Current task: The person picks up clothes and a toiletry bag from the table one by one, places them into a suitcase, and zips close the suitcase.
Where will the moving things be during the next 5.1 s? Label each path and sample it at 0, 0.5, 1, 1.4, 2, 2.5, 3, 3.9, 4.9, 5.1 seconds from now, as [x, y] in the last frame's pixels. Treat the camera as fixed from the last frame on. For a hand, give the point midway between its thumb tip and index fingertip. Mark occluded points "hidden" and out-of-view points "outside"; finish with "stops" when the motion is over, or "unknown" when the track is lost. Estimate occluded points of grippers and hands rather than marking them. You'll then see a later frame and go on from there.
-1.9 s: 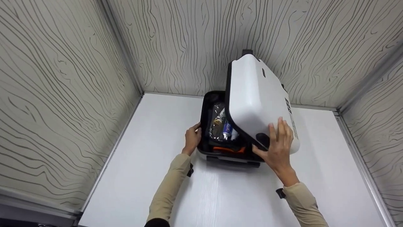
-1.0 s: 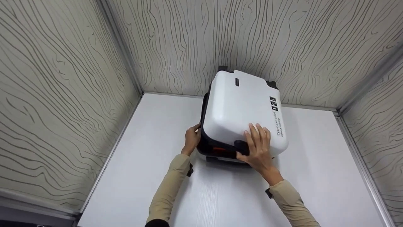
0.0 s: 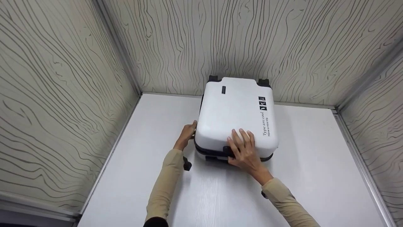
left hand: [204, 130] [204, 131] [204, 133] [204, 132] [203, 122] [209, 119] stops
right hand: [234, 152] [233, 153] [235, 154] [235, 155] [250, 149] [261, 147] [265, 147] [284, 139] [281, 146] [281, 149]

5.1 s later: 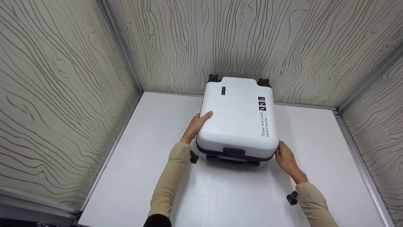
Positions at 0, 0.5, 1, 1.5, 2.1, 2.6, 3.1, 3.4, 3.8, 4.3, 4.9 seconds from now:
right hand: [280, 149] [281, 153] [282, 155] [283, 159] [281, 160] [281, 161] [276, 163] [275, 162] [280, 160] [273, 161] [273, 165]

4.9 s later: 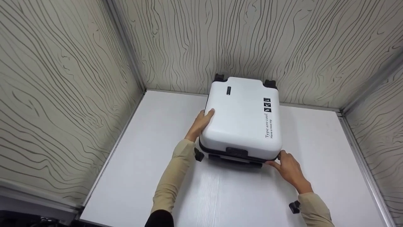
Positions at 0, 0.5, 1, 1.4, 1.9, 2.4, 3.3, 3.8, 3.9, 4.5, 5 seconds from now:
left hand: [214, 115] [215, 115] [215, 115] [215, 112] [221, 115] [238, 125] [265, 144] [269, 149] [269, 149] stops
right hand: [276, 165] [278, 169] [280, 168] [279, 166] [280, 166] [280, 166] [280, 166] [281, 166] [281, 165] [280, 170] [275, 173]

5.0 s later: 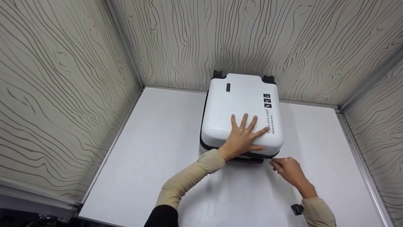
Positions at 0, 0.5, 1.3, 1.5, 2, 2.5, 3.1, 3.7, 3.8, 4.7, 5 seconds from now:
left hand: [271, 144] [267, 142] [268, 142] [268, 142] [268, 142] [268, 142] [267, 142] [262, 140] [260, 140] [252, 145] [247, 151]
right hand: [275, 170] [278, 170] [277, 171] [278, 171] [268, 172] [257, 171] [252, 171] stops

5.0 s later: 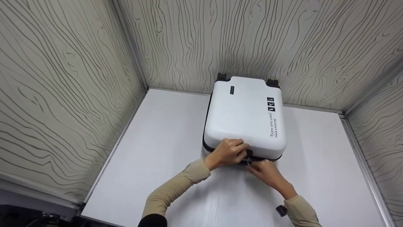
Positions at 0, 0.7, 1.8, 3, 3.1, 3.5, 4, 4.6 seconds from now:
left hand: [251, 154] [244, 165] [250, 170] stops
right hand: [255, 176] [253, 177] [250, 175] [256, 160] [258, 157] [263, 146] [262, 144] [255, 145]

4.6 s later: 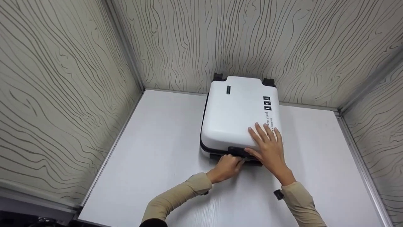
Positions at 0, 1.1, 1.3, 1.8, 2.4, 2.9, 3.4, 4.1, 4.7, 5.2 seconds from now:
left hand: [247, 168] [240, 167] [238, 167] [236, 167] [232, 165] [228, 165] [222, 164] stops

